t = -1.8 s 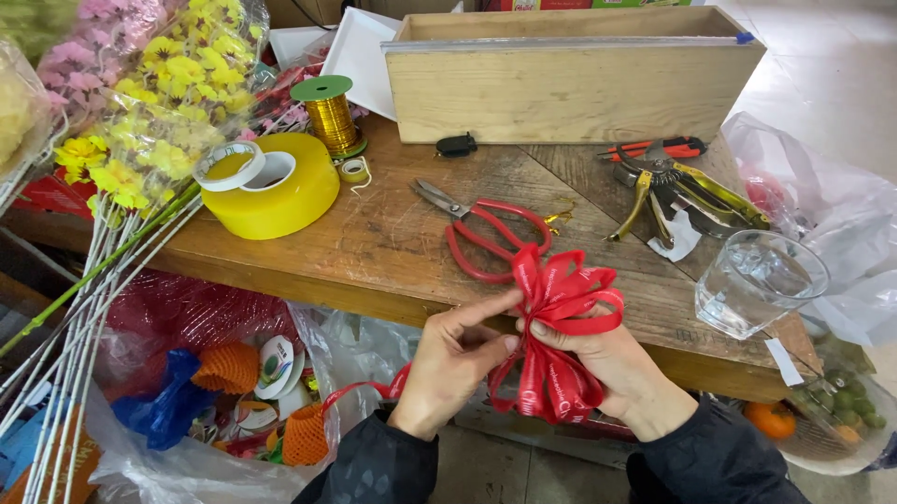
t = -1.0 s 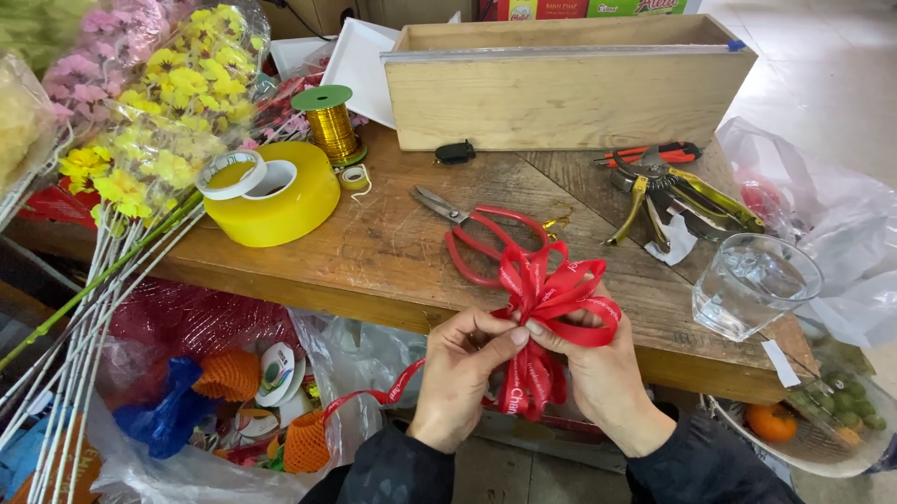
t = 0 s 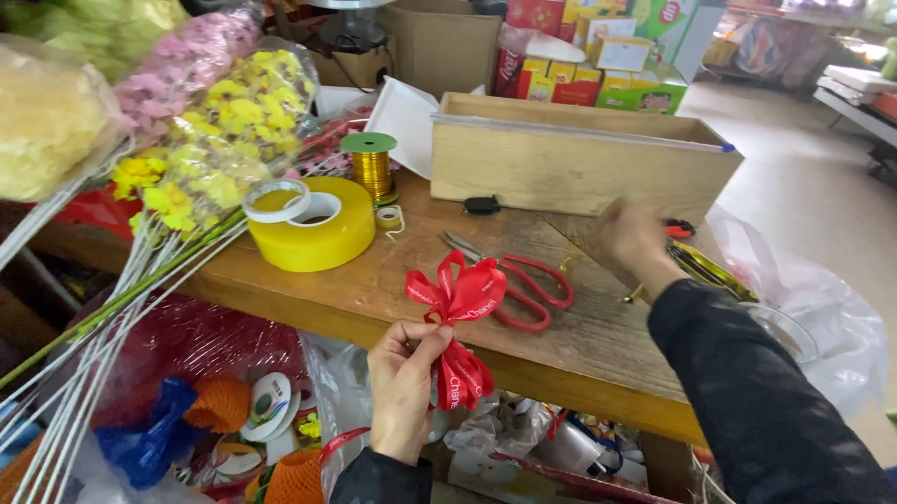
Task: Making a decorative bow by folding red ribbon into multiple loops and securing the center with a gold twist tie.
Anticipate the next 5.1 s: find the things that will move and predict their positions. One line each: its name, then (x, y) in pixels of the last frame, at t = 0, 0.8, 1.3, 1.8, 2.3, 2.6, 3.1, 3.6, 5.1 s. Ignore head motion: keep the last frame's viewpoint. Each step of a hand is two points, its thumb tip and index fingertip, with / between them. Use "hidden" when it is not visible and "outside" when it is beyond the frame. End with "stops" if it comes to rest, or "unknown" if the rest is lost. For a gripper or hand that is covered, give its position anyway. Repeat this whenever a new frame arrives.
red ribbon bow: (454, 322) (478, 332) (485, 333) (509, 354) (493, 344) (508, 338) (501, 324) (509, 341) (508, 348)
gold twist tie: (586, 251) (552, 374) (553, 389) (475, 347) (515, 359) (521, 359) (514, 393) (532, 344) (540, 338)
left hand: (446, 330)/(436, 335) (469, 338)/(460, 340) (475, 339)/(466, 340) (503, 362)/(491, 352) (486, 349)/(475, 341) (492, 351)/(487, 352) (490, 345)/(484, 341) (502, 344)/(504, 340) (507, 348)/(501, 348)
right hand: (609, 216)/(613, 223) (559, 326)/(559, 334) (538, 342)/(534, 349) (522, 359)/(507, 351) (543, 365)/(515, 362) (523, 379)/(519, 373) (517, 378)/(510, 372) (562, 343)/(553, 348) (574, 328)/(559, 329)

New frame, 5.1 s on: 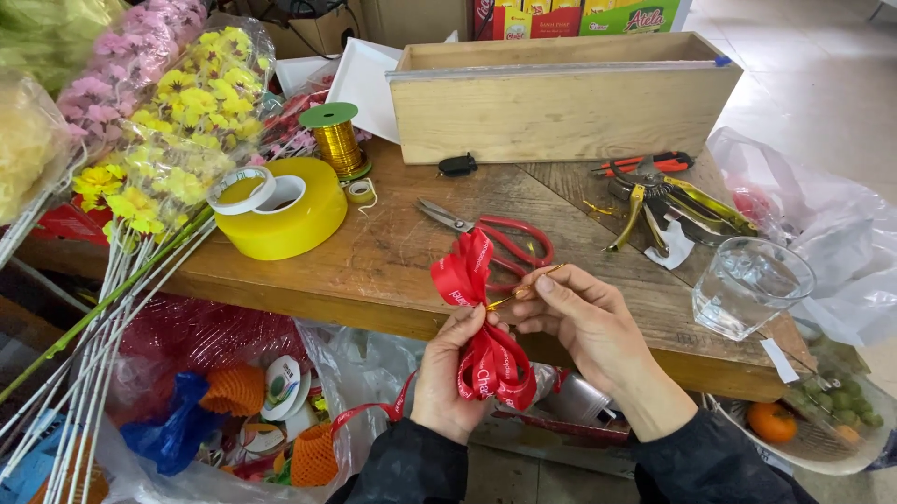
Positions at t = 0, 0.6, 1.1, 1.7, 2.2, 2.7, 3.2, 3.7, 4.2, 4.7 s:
red ribbon bow: (482, 311) (482, 307) (482, 310) (485, 330) (518, 349) (552, 322) (500, 324) (510, 333) (506, 340) (501, 330)
gold twist tie: (507, 298) (526, 290) (524, 293) (557, 315) (564, 317) (576, 259) (520, 327) (536, 347) (558, 376) (519, 332)
left hand: (481, 311)/(475, 312) (484, 303)/(482, 300) (483, 309)/(480, 306) (496, 323)/(499, 322) (540, 346)/(550, 347) (536, 340)/(540, 334) (508, 329)/(506, 322) (526, 338)/(524, 331) (517, 347)/(511, 340) (510, 335)/(504, 333)
right hand: (541, 284)/(527, 286) (555, 277)/(548, 287) (511, 310)/(504, 301) (531, 325)/(513, 330) (538, 318)/(529, 317) (535, 308)/(542, 301) (524, 344)/(526, 316) (533, 318)/(538, 333) (537, 342)/(523, 343) (535, 316)/(525, 326)

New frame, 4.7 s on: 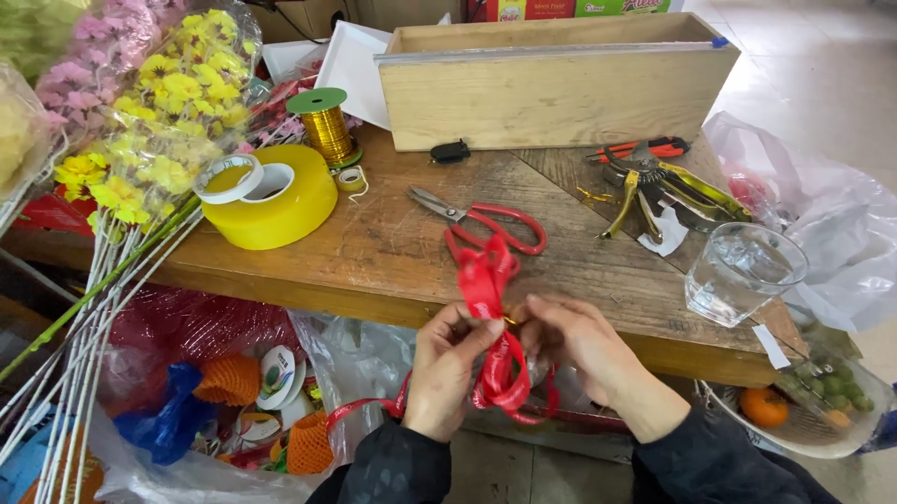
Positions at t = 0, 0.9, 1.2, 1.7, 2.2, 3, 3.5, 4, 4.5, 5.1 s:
red ribbon bow: (492, 319) (482, 296) (515, 310) (528, 315) (540, 331) (596, 274) (385, 200) (388, 212) (392, 220) (392, 220)
gold twist tie: (510, 321) hidden hidden hidden hidden hidden (341, 256) stops
red-handled scissors: (476, 223) (476, 223) (476, 223) (476, 223) (476, 223) (476, 223) (465, 234) (521, 271) (509, 373) (490, 375)
left hand: (501, 324)/(495, 322) (484, 308)/(471, 312) (514, 324)/(498, 325) (483, 307)/(493, 306) (526, 340)/(526, 324) (477, 384)/(477, 364) (417, 294)/(420, 270) (417, 302)/(418, 273) (439, 316)/(422, 256) (439, 319)/(422, 257)
right hand: (527, 304)/(517, 315) (505, 342)/(498, 294) (528, 318)/(520, 296) (547, 299)/(555, 304) (567, 298)/(574, 301) (629, 244)/(653, 240) (492, 240)/(496, 222) (541, 295)/(531, 264) (521, 383)/(499, 354) (509, 379)/(484, 382)

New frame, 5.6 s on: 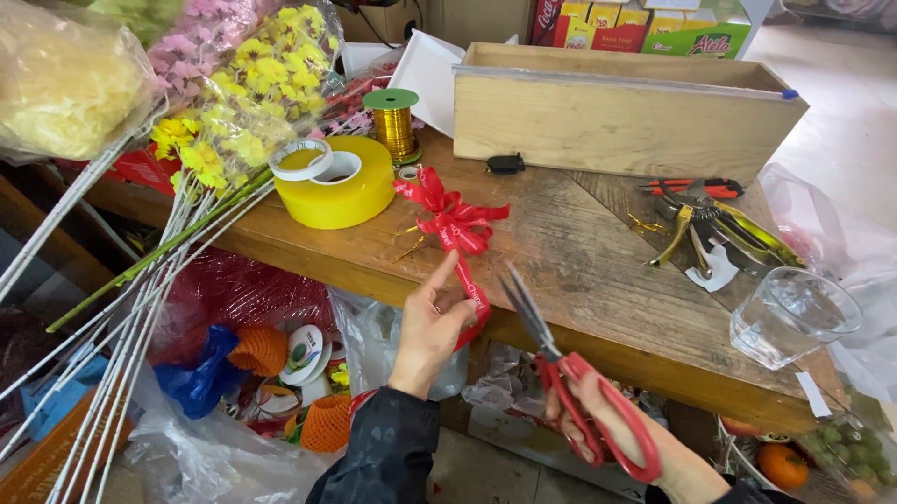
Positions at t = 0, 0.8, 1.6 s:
red-handled scissors: (563, 370) (524, 367) (523, 371)
right hand: (587, 368)/(548, 422) (540, 350)/(503, 405) (537, 359)/(514, 428)

